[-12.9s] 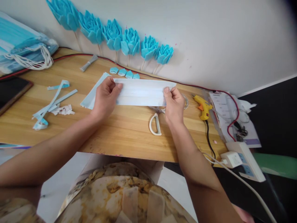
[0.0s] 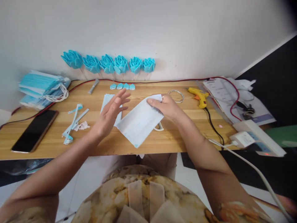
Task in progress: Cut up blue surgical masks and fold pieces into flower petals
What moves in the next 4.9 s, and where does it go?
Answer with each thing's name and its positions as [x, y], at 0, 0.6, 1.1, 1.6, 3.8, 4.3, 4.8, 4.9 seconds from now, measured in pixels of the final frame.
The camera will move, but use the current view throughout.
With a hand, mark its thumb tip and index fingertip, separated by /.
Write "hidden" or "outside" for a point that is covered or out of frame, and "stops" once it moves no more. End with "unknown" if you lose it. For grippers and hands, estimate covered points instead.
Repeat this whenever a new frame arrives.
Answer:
light blue surgical mask without ear loops: [140, 120] [141, 107] [137, 104] [140, 102] [132, 103] [135, 110] [131, 96] [134, 96]
white-handled scissors: [159, 125] [159, 125] [159, 125] [159, 125] [165, 82] [150, 91] [160, 90] [159, 91]
left hand: [117, 98]/[126, 89] [142, 112]/[140, 109] [139, 107]/[137, 107] [133, 97]/[138, 97] [133, 99]/[132, 103] [139, 107]/[136, 109] [131, 100]/[139, 101] [140, 109]/[144, 108]
right hand: [145, 100]/[147, 106] [154, 88]/[149, 89] [147, 94]/[150, 97] [151, 90]/[155, 96] [169, 82]/[159, 81] [150, 99]/[148, 90] [154, 92]/[154, 85] [153, 92]/[155, 85]

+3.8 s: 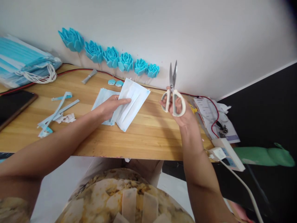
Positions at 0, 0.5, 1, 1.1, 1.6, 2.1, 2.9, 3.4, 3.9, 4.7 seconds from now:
light blue surgical mask without ear loops: [131, 103] [133, 111] [132, 96] [135, 97] [125, 97] [106, 77] [111, 84] [113, 87] stops
white-handled scissors: [173, 92] [157, 97] [164, 99] [163, 99] [155, 100] [144, 106] stops
left hand: [134, 100]/[131, 103] [138, 110]/[134, 111] [133, 101]/[139, 104] [140, 112]/[143, 111] [134, 96]/[135, 99] [111, 73]/[123, 88] unknown
right hand: [174, 93]/[162, 89] [152, 104]/[149, 94] [156, 98]/[156, 91] [155, 98]/[156, 91] [144, 105]/[147, 96] [142, 109]/[137, 102] [141, 110]/[135, 103] [141, 109]/[135, 103] [140, 109]/[134, 104] [143, 108]/[135, 103]

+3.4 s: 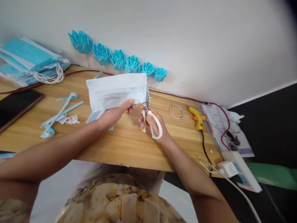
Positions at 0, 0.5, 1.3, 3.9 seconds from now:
light blue surgical mask without ear loops: [118, 91] [119, 92] [119, 91] [124, 94]

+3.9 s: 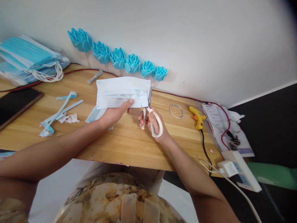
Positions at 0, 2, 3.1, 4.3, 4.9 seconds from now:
left hand: [135, 99]/[127, 111] [123, 87]/[129, 95] unknown
right hand: [149, 111]/[142, 112] [149, 110]/[143, 111] [147, 111]/[142, 110] [150, 108]/[146, 115] [149, 108]/[147, 117]

